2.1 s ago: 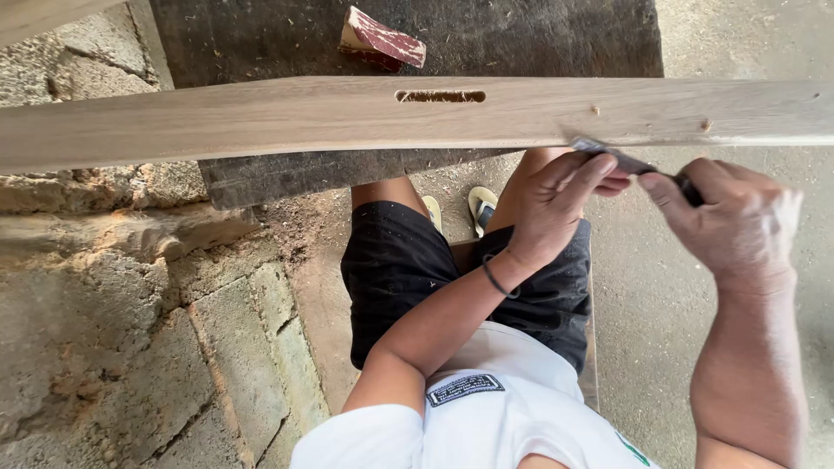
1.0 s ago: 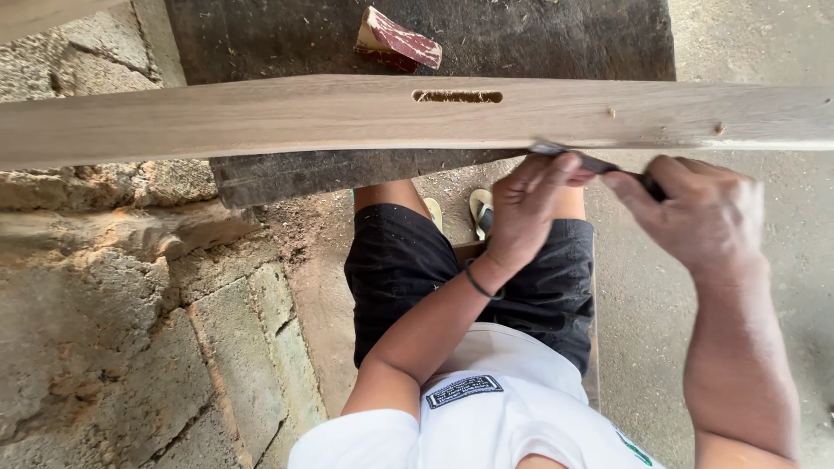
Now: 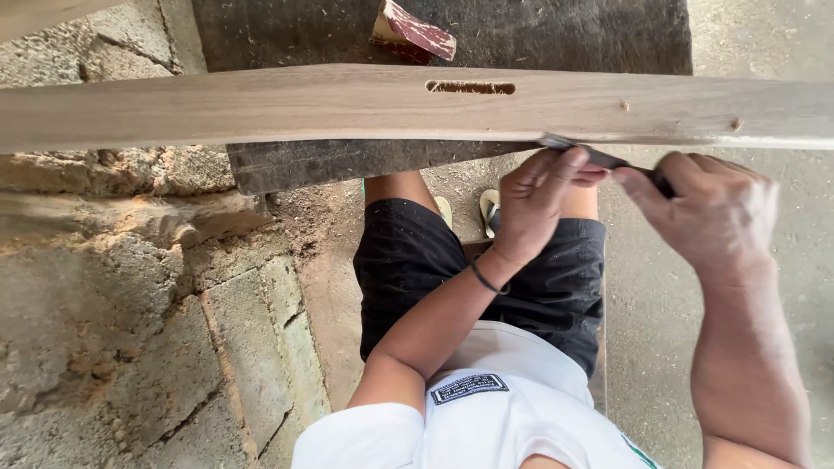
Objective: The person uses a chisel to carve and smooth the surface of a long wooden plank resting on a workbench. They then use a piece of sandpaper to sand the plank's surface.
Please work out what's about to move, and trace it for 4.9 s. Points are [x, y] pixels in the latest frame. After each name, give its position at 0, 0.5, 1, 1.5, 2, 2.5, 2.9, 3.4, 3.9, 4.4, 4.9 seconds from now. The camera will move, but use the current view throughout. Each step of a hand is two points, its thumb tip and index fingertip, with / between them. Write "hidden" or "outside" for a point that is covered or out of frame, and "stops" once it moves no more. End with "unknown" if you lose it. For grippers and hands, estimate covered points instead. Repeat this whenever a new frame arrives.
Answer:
metal chisel with black handle: [610, 162] [621, 160] [576, 157] [592, 157] [576, 157] [580, 160] [528, 155] [643, 192] [696, 190] [700, 201] [701, 185]
long pale wooden plank with slots: [469, 107] [469, 107] [469, 107] [469, 107] [469, 107] [469, 107] [469, 107] [469, 107] [523, 127] [455, 119] [468, 120]
left hand: [582, 159]/[595, 159] [587, 155]/[601, 165] [547, 154]/[560, 162] [561, 153]/[577, 160] [546, 156]/[563, 161] [544, 157]/[558, 164] [495, 154]/[511, 167] [533, 154]/[508, 82] [537, 173]/[518, 93] [603, 157]/[589, 87] [666, 188]/[668, 182]
right hand: [614, 174]/[672, 193] [623, 166]/[680, 189] [583, 159]/[648, 183] [598, 165]/[657, 181] [584, 165]/[646, 184] [586, 173]/[637, 190] [533, 166]/[594, 181] [645, 199]/[677, 216] [701, 203]/[716, 220] [706, 211]/[726, 228] [708, 196]/[760, 218]

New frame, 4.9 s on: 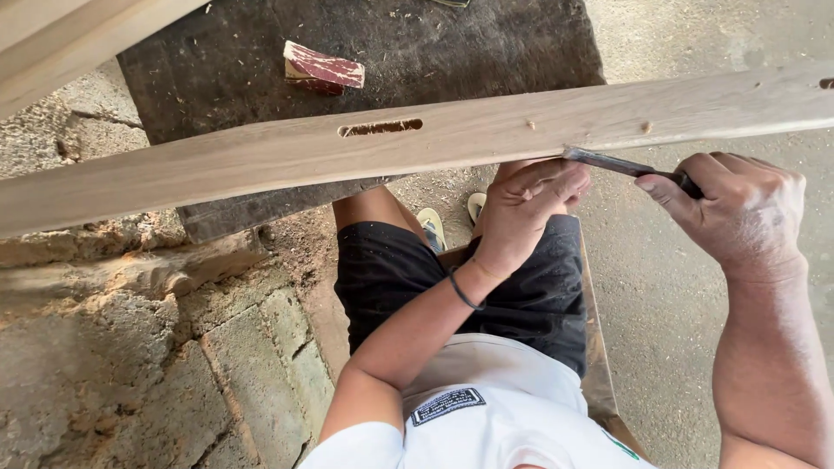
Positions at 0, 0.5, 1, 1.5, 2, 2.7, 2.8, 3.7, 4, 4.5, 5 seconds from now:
metal chisel with black handle: [633, 168] [608, 168] [600, 166] [576, 169] [575, 165] [576, 169] [587, 167] [547, 167] [543, 166] [556, 166] [554, 165]
left hand: [577, 180]/[580, 173] [558, 170]/[554, 169] [549, 171]/[545, 179] [528, 172]/[530, 162] [523, 169]/[523, 163] [528, 172]/[528, 166] [540, 169]/[539, 169] [500, 171]/[504, 169] [493, 171]/[496, 169] [505, 171]/[506, 172] [500, 171]/[506, 171]
right hand: [639, 178]/[696, 193] [618, 173]/[687, 192] [607, 171]/[670, 181] [584, 175]/[650, 185] [585, 171]/[645, 183] [585, 180]/[646, 188] [596, 179]/[651, 188] [558, 180]/[614, 184] [556, 175]/[615, 183] [572, 180]/[626, 188] [566, 169]/[625, 179]

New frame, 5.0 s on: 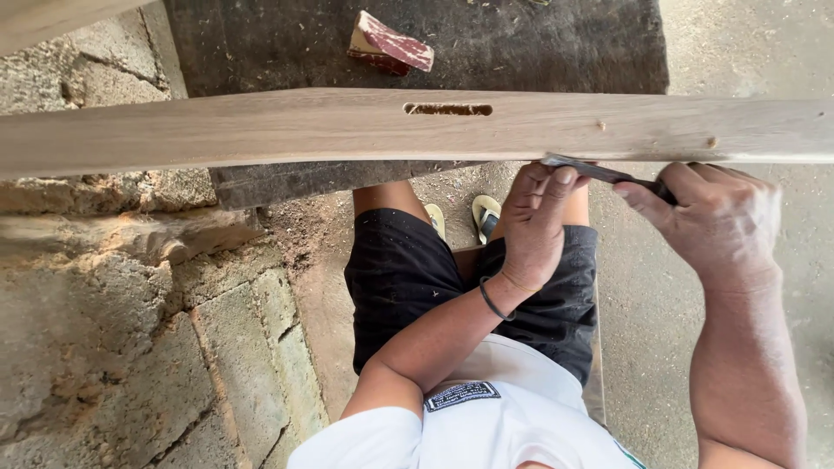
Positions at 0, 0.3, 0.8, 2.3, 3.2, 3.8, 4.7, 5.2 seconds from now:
metal chisel with black handle: [612, 176] [587, 178] [750, 222] [759, 185] [699, 181] [677, 181] [577, 177] [492, 176]
left hand: [564, 175]/[567, 176] [556, 189]/[566, 186] [600, 160]/[605, 139] [728, 172]/[735, 184] [665, 174]/[675, 188] [644, 170]/[651, 192] [534, 172]/[543, 183] [447, 172]/[463, 181]
right hand: [618, 182]/[675, 199] [594, 187]/[651, 200] [755, 230]/[774, 255] [760, 196]/[822, 225] [707, 192]/[775, 216] [682, 190]/[742, 207] [587, 187]/[643, 199] [513, 185]/[571, 204]

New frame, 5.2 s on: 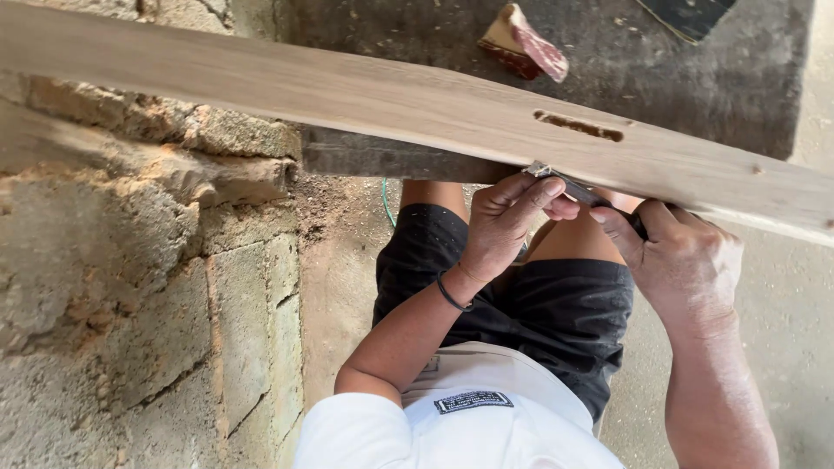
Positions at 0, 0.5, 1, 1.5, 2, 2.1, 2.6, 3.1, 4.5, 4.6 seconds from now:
metal chisel with black handle: [589, 198] [545, 212] [522, 202] [481, 182] [467, 177] [464, 177] [450, 176] [409, 171] [482, 214] [512, 207]
left hand: [556, 184]/[566, 197] [485, 165]/[497, 180] [449, 158]/[464, 170] [402, 143]/[419, 165] [389, 142]/[407, 160] [388, 143]/[408, 159] [375, 143]/[398, 152] [328, 128]/[348, 149] [288, 186]/[316, 201] [386, 206]/[396, 187]
right hand: [599, 212]/[654, 245] [572, 267]/[564, 207] [566, 246]/[563, 196] [525, 230]/[524, 184] [515, 221]/[513, 177] [510, 220]/[506, 176] [496, 220]/[492, 176] [443, 208]/[438, 165] [523, 269]/[520, 217] [551, 261]/[553, 211]

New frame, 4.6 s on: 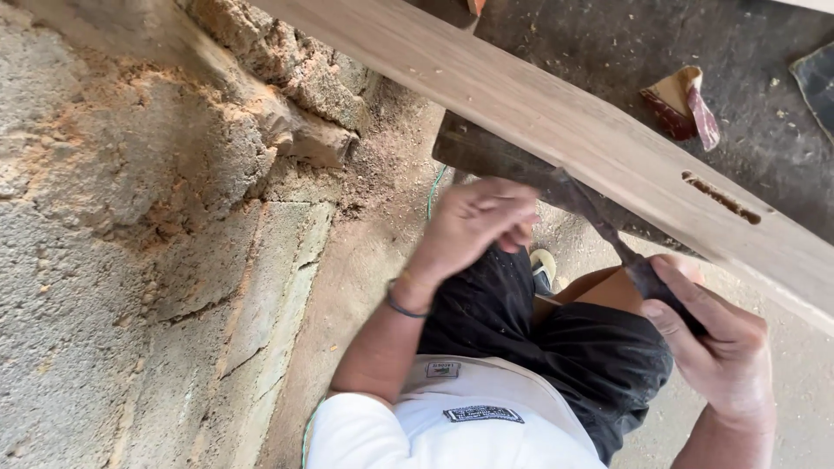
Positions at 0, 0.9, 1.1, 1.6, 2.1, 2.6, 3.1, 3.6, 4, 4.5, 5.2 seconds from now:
metal chisel with black handle: [623, 250] [630, 236] [610, 223] [566, 195] [539, 180] [453, 137] [531, 188] [539, 188] [534, 182] [535, 176] [465, 140]
left hand: [522, 212]/[536, 197] [580, 173]/[570, 192] [558, 161]/[555, 181] [506, 129]/[508, 151] [476, 114]/[478, 132] [392, 82]/[404, 86] [429, 121]/[423, 109] [467, 137]/[442, 124] [459, 126]/[448, 131] [460, 124]/[465, 123] [392, 84]/[392, 85]
right hand: [648, 312]/[666, 266] [662, 294]/[670, 251] [638, 279]/[646, 239] [596, 246]/[602, 206] [568, 221]/[572, 187] [475, 181]/[479, 138] [555, 240]/[562, 197] [564, 234]/[574, 199] [565, 222]/[573, 189] [564, 224]/[574, 186] [488, 187]/[496, 147]

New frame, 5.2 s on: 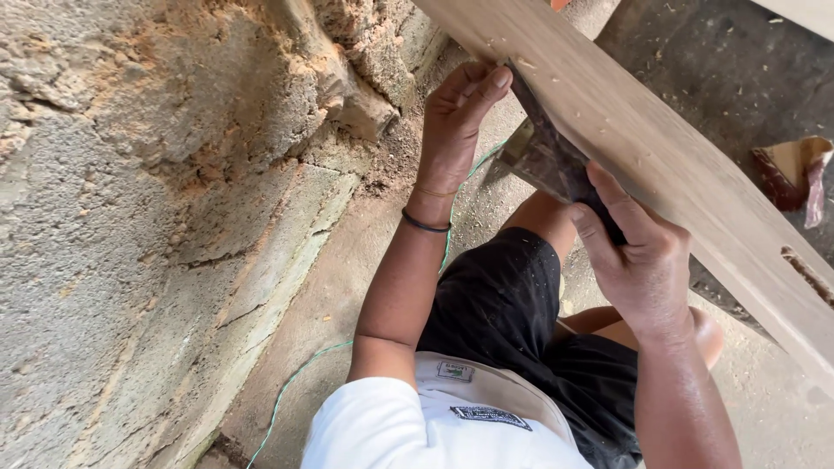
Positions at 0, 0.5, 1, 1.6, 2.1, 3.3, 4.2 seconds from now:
metal chisel with black handle: [567, 159] [606, 152] [785, 226] [645, 201] [562, 214] [508, 212] [471, 194]
long pale wooden plank with slots: [769, 266] [756, 258] [720, 216] [597, 177] [577, 185] stops
left hand: [506, 82]/[503, 83] [457, 9]/outside [518, 98]/[496, 98] [408, 109]/[404, 98] [367, 101]/[347, 81] [438, 157]/[435, 147] [404, 135]/[401, 121]
right hand: [577, 213]/[596, 174] [609, 222]/[626, 189] [770, 298]/[775, 280] [653, 268]/[662, 249] [573, 269]/[592, 223] [539, 262]/[550, 222] [501, 237]/[505, 203]

